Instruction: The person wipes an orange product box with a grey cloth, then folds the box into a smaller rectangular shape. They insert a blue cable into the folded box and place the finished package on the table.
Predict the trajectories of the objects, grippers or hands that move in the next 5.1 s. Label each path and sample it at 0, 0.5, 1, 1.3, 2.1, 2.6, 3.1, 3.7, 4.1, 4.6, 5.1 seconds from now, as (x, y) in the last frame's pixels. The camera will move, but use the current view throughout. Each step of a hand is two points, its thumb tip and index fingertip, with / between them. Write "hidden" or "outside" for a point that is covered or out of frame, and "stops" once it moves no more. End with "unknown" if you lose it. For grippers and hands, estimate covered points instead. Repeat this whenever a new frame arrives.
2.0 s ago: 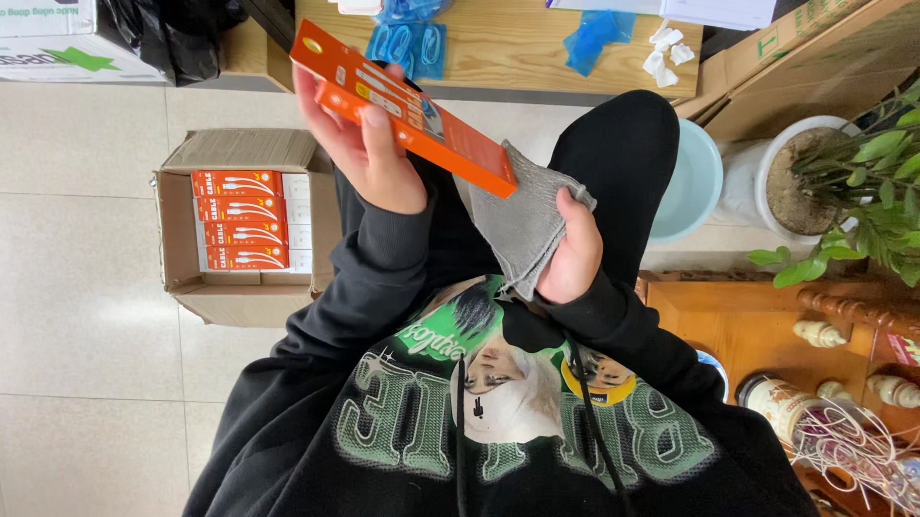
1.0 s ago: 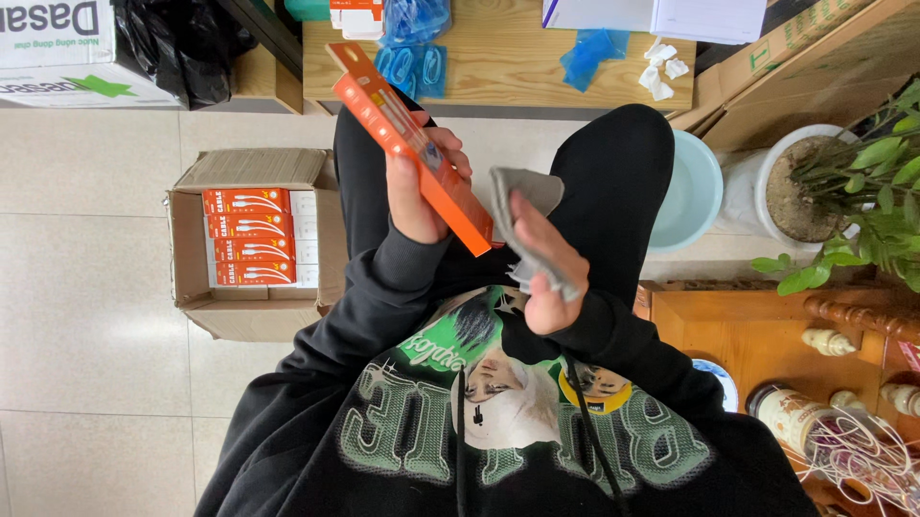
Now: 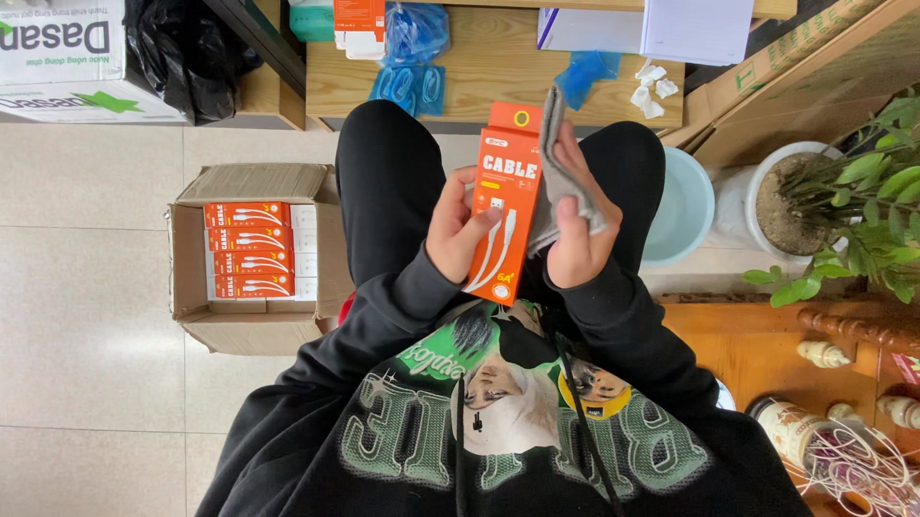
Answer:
assembled orange cable box: (505, 204) (431, 163) (456, 173) (486, 196) (490, 205) (478, 202) (446, 156) (476, 260) (416, 117) (402, 73) (411, 103)
grey cloth: (556, 180) (502, 226) (463, 259) (484, 223) (530, 179) (533, 186) (540, 210) (508, 154) (448, 197) (535, 87) outside
left hand: (497, 208)/(496, 177) (402, 140)/(442, 117) (425, 148)/(440, 100) (462, 195)/(466, 133) (515, 222)/(518, 194) (500, 211)/(521, 194) (460, 174)/(466, 139) (464, 193)/(472, 152) (372, 95)/(389, 50) (349, 41)/(391, 23) (371, 68)/(412, 48)
right hand: (575, 202)/(558, 151) (515, 217)/(494, 206) (476, 294)/(452, 268) (497, 265)/(480, 234) (552, 204)/(516, 148) (550, 195)/(516, 144) (538, 209)/(519, 181) (465, 230)/(456, 167) (450, 261)/(423, 233) (579, 95)/(551, 90) outside

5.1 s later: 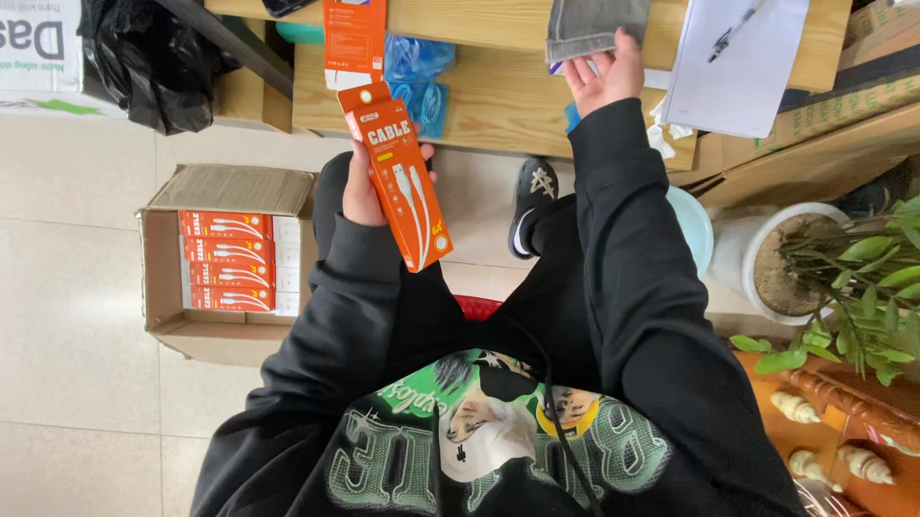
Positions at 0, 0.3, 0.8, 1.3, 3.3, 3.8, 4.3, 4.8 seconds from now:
assembled orange cable box: (397, 175) (397, 189) (456, 151) (336, 125) hidden hidden hidden (228, 340)
grey cloth: (595, 23) (577, 19) (572, 64) stops
flat unfolded orange cable box: (354, 36) (354, 36) (354, 36) (354, 36) (335, 36) (331, 23) (331, 36) (337, 62)
left hand: (351, 145)/(399, 110) (354, 160)/(400, 127) (456, 119)/(506, 109) (331, 105)/(326, 85) (351, 42)/outside (356, 73)/(311, 32) (355, 81)/(312, 46) (352, 79)/(308, 51)
right hand: (624, 34)/(604, 33) (599, 39)/(590, 49) (714, 129)/(708, 129) (671, 285)/(671, 273) unknown

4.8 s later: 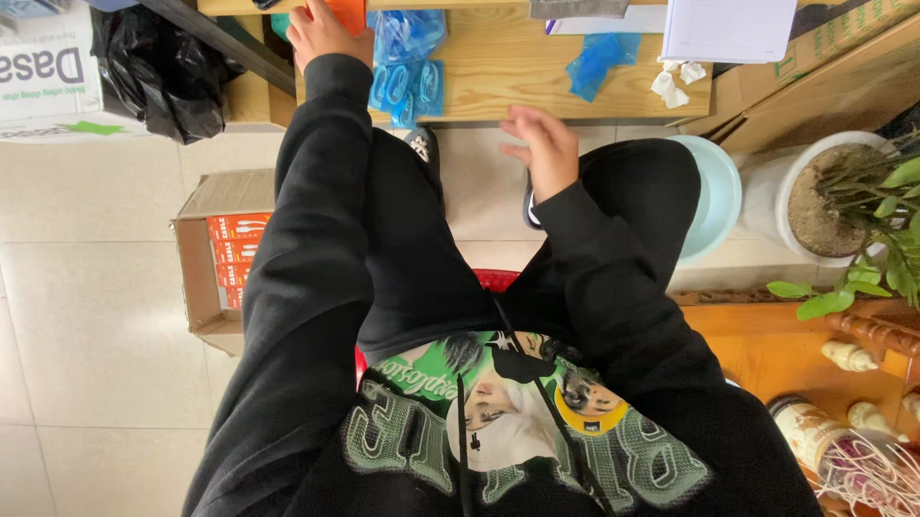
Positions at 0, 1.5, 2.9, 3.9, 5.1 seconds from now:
flat unfolded orange cable box: (346, 13) outside outside outside outside
left hand: (362, 31)/(318, 4) (531, 57)/outside (478, 59)/(433, 7) (508, 77)/(487, 77) (405, 99)/(397, 98)
right hand: (522, 117)/(509, 113) (737, 252)/(688, 306) (611, 10)/(631, 32) (552, 27)/(549, 39) (526, 37)/(531, 47)

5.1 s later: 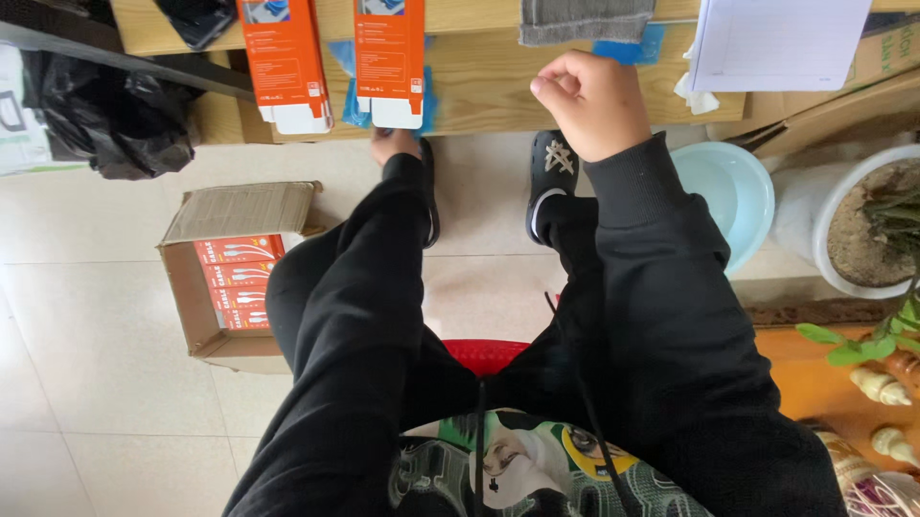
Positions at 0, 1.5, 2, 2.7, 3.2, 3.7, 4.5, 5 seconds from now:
grey cloth: (586, 19) (605, 11) (604, 90) (459, 150) (568, 91) (607, 101) (589, 92) (625, 82)
cable in blue plastic bag: hidden (439, 58) (455, 58) (471, 47) (520, 155) (492, 96) (527, 158) (545, 132)
left hand: (403, 116)/(395, 113) (416, 20)/(441, 3) (442, 20)/(462, 21) (423, 30)/(501, 10) (527, 122)/(564, 82) (498, 83)/(523, 48) (497, 129)/(570, 94) (544, 124)/(571, 100)
right hand: (533, 83)/(538, 93) (626, 42)/(622, 53) (655, 58)/(622, 33) (455, 193)/(448, 133) (539, 120)/(549, 54) (536, 162)/(530, 93) (556, 112)/(542, 57) (638, 68)/(619, 63)

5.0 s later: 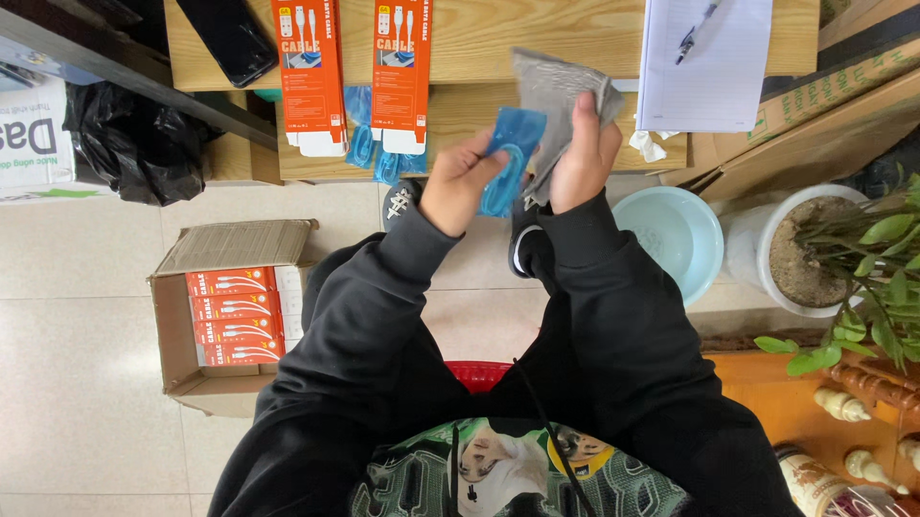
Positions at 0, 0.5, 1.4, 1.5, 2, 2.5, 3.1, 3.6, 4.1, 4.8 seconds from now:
grey cloth: (561, 112) (452, 164) (531, 109) (539, 117) (510, 162) (449, 166) (537, 117) (424, 196) (499, 136) (433, 174)
cable in blue plastic bag: (509, 161) (447, 96) (519, 174) (509, 165) (458, 117) (440, 92) (510, 173) (419, 95) (471, 155) (427, 93)
left hand: (507, 154)/(530, 131) (376, 93)/(449, 54) (527, 189)/(527, 125) (514, 172)/(515, 112) (453, 116)/(431, 67) (364, 110)/(437, 47) (524, 191)/(529, 128) (413, 102)/(420, 48) (471, 138)/(491, 100) (351, 109)/(427, 63)
right hand: (584, 100)/(570, 97) (434, 221)/(417, 165) (556, 90)/(541, 89) (571, 87)/(551, 101) (536, 154)/(517, 158) (432, 229)/(415, 171) (546, 125)/(530, 71) (439, 259)/(403, 199) (494, 172)/(490, 114) (438, 226)/(412, 174)

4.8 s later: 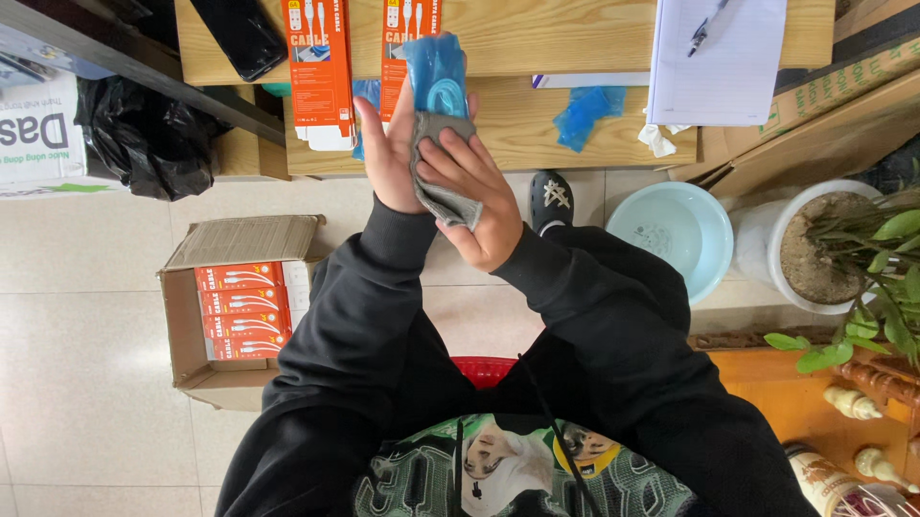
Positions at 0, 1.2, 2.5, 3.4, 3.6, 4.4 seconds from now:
grey cloth: (444, 168) (477, 159) (540, 115) (546, 108) (549, 114) (448, 167)
cable in blue plastic bag: (438, 86) (424, 99) (470, 139) (530, 152) (512, 143) (448, 87)
left hand: (363, 103)/(439, 56) (427, 91)/(427, 59) (471, 122)/(491, 110) (522, 171)/(539, 139) (503, 144)/(502, 101) (368, 89)/(441, 38)
right hand: (449, 221)/(423, 168) (477, 186)/(471, 142) (542, 118)/(536, 78) (562, 90)/(542, 68) (576, 86)/(559, 87) (435, 221)/(417, 172)

